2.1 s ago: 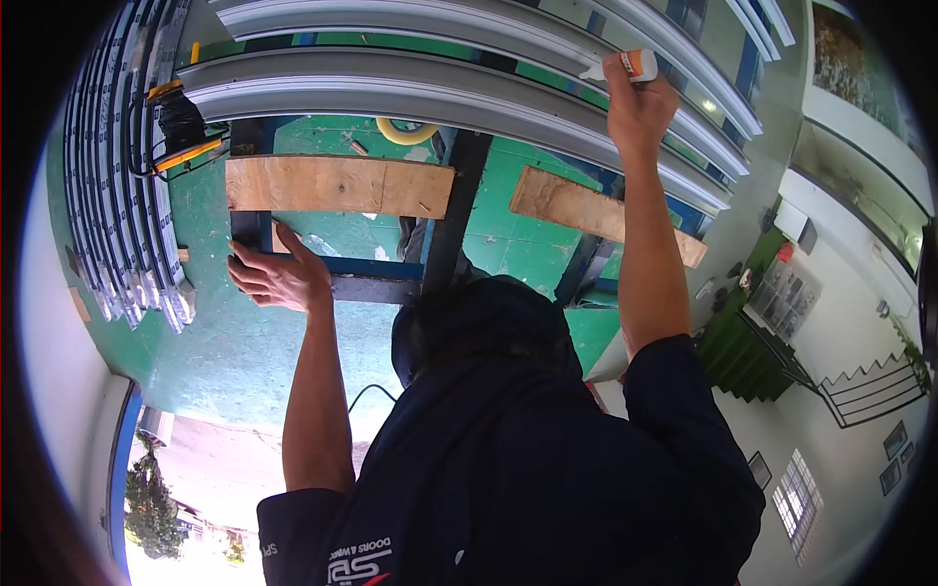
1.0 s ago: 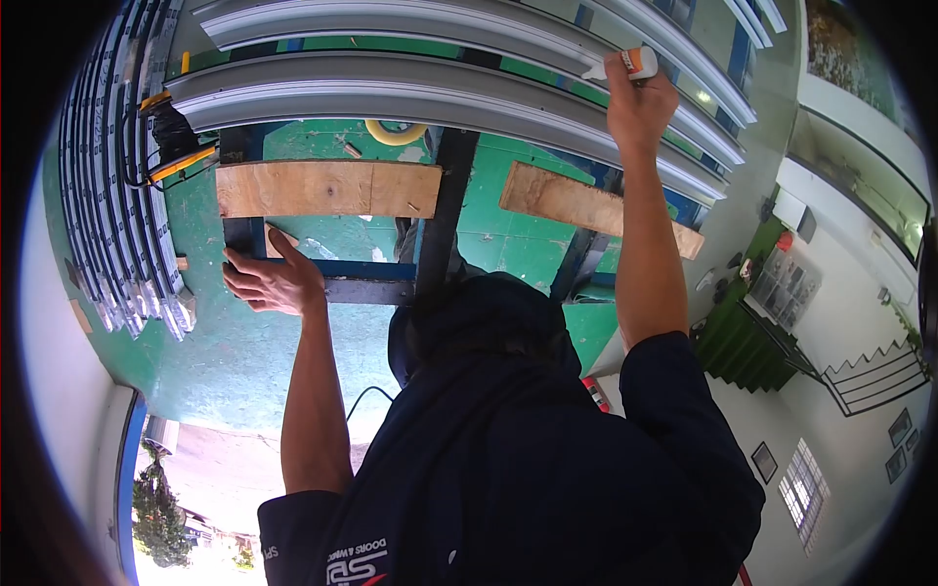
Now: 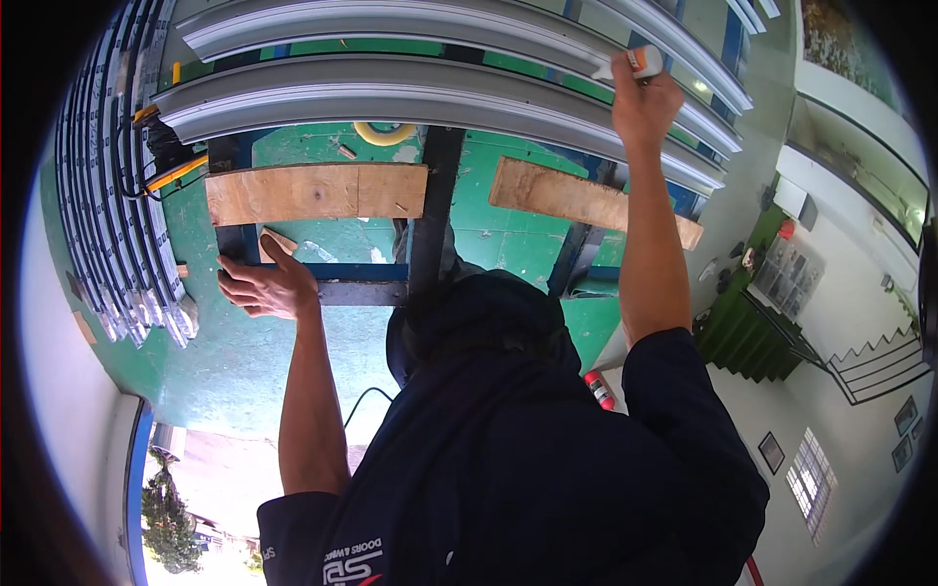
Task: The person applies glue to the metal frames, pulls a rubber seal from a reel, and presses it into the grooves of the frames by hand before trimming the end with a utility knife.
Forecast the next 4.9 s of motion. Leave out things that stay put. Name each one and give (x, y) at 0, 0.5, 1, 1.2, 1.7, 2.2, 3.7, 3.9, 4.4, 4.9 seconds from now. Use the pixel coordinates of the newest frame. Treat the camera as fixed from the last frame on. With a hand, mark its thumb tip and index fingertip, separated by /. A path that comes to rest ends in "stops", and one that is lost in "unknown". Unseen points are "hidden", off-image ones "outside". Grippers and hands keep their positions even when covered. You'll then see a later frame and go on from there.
white glue bottle with orange label: (636, 63) (647, 77) (749, 162) (756, 165) (752, 160) (753, 150) (749, 147) (750, 147) (756, 183) (739, 204)
right hand: (621, 56)/(625, 62) (633, 68)/(632, 71) (742, 152)/(736, 159) (749, 156)/(744, 163) (746, 152)/(745, 156) (744, 145)/(745, 150) (742, 141)/(741, 148) (742, 142)/(741, 150) (753, 175)/(744, 178) (734, 197)/(726, 202)

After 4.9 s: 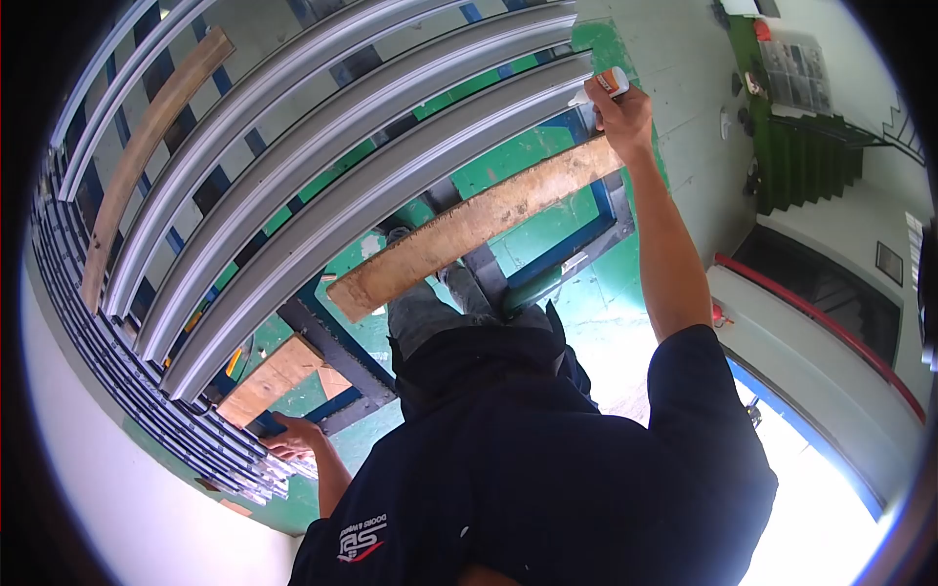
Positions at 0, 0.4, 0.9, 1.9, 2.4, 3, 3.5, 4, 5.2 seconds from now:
white glue bottle with orange label: (607, 84) (589, 79) (580, 80) (591, 81) (550, 98) (302, 274) (308, 290) (315, 295) (321, 275)
right hand: (590, 84)/(592, 95) (572, 86)/(583, 89) (564, 88)/(575, 88) (571, 87)/(580, 87) (531, 108)/(544, 106) (298, 292)/(297, 280) (307, 304)/(300, 291) (313, 305)/(301, 292) (320, 289)/(314, 273)

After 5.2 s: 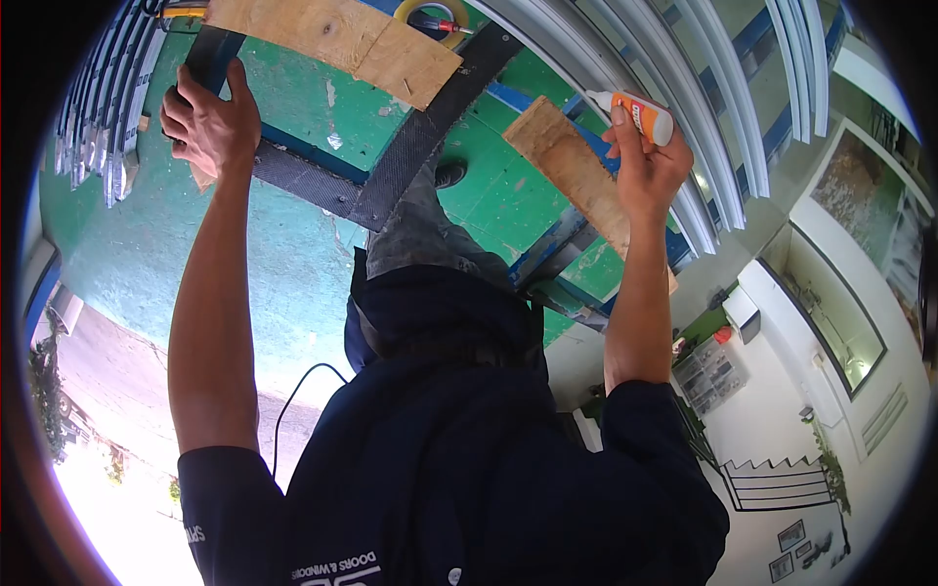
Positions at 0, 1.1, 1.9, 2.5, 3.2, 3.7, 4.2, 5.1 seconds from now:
white glue bottle with orange label: (636, 116) (562, 19) hidden hidden hidden hidden hidden hidden
right hand: (614, 113)/(621, 101) (541, 23)/(544, 17) unknown

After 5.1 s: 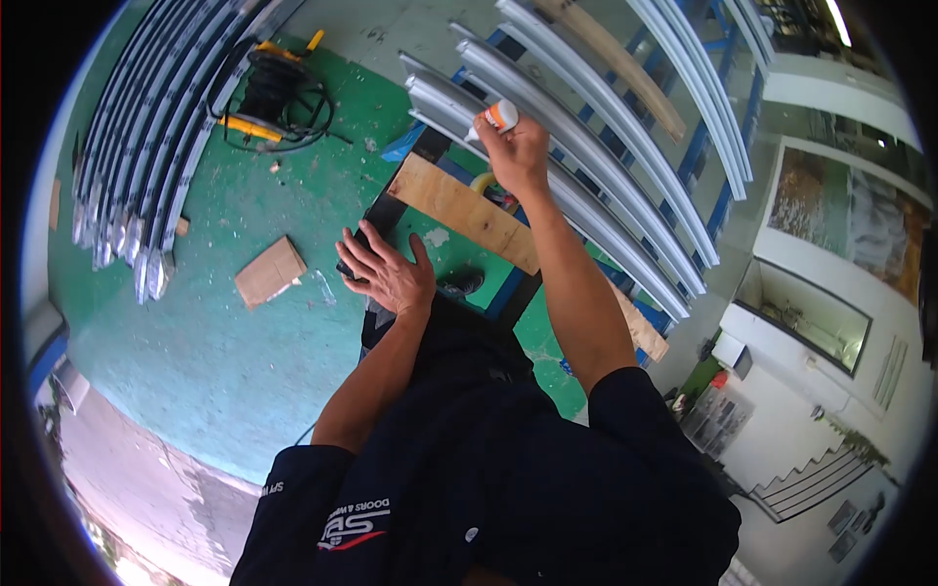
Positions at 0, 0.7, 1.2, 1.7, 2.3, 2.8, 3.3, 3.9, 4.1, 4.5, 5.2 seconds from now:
white glue bottle with orange label: (495, 119) (606, 374) (639, 399) stops
black rubber seal strip: (300, 142) (300, 142) (300, 142) (300, 142) (300, 142) (300, 142) (267, 126) (202, 187) (178, 234) (153, 180) (260, 342)
left hand: (412, 236)/(362, 223) (420, 234)/(372, 224) (385, 210)/(338, 197) (402, 235)/(365, 236) (393, 338)/(370, 327) (259, 260)/(263, 264) (238, 122)/(239, 128) (170, 162)/(178, 166) (117, 185)/(131, 193) unknown
right hand: (480, 122)/(481, 125) (615, 366)/(602, 367) (639, 395)/(637, 392) (632, 395)/(636, 385) (614, 341)/(598, 348) (411, 292)/(413, 298) (406, 270)/(415, 287) (229, 252)/(245, 191) (170, 309)/(167, 231) (262, 481)/(258, 452) (339, 445)/(345, 427)

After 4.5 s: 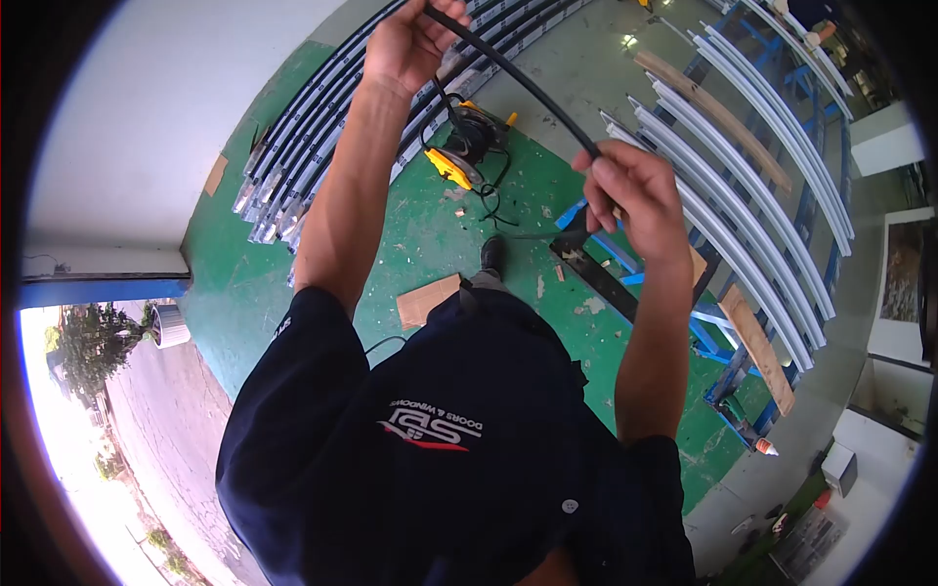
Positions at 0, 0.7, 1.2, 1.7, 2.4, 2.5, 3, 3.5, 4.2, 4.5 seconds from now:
black rubber seal strip: (520, 76) (534, 204) (577, 331) (643, 482) (690, 329) (700, 316) (729, 213) (769, 164) (814, 214) (837, 258)
left hand: outside (594, 280)/(613, 268) (409, 32)/(388, 41) (621, 420)/(627, 408) (601, 223)/(595, 221) (583, 217)/(580, 211) (550, 65)/(542, 58) (619, 19)/(613, 19) (742, 135)/(746, 129) (811, 206)/(804, 213)
right hand: (596, 163)/(581, 174) (577, 289)/(576, 291) (636, 480)/(626, 488) (615, 424)/(611, 421) (740, 415)/(733, 424) (768, 397)/(763, 407) (851, 339)/(849, 348) (899, 303)/(897, 315) unknown

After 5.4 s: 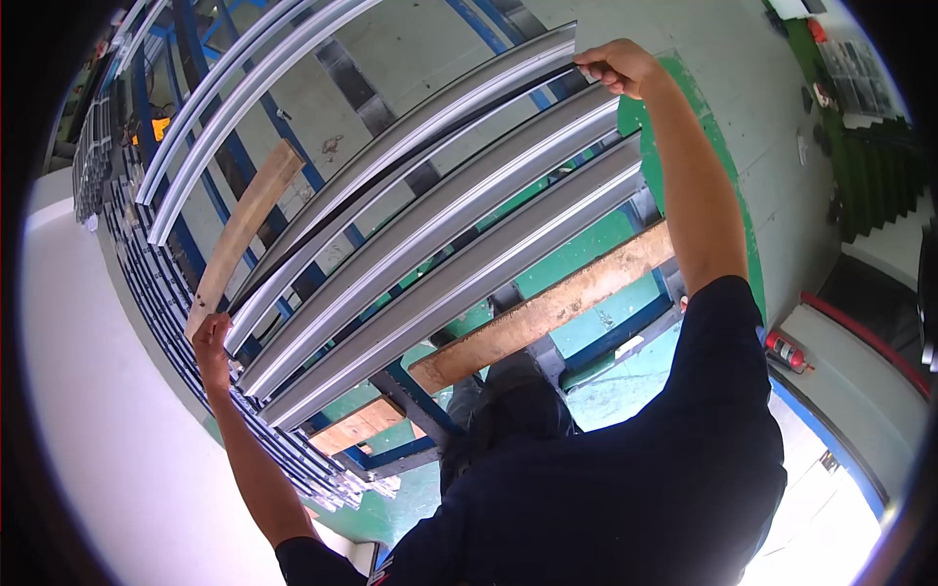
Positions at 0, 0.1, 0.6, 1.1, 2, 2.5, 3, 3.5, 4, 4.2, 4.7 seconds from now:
black rubber seal strip: (384, 173) (387, 171) (385, 172) (376, 177) (378, 186) (377, 186) (375, 187) (376, 188) (363, 201) (357, 203) (351, 209)
left hand: (223, 315)/(229, 325) (225, 312)/(231, 321) (231, 305)/(234, 311) (230, 303)/(233, 309) (240, 310)/(242, 311) (244, 307)/(246, 310) (251, 306)/(252, 312) stops
right hand: (575, 59)/(587, 69) (571, 60)/(582, 69) (566, 61)/(578, 73) (566, 68)/(562, 76) (549, 73)/(540, 88) (546, 69)/(537, 91) (539, 70)/(535, 87) (542, 68)/(529, 89) (530, 82)/(522, 94) (518, 109)/(521, 96) (508, 138)/(487, 104)

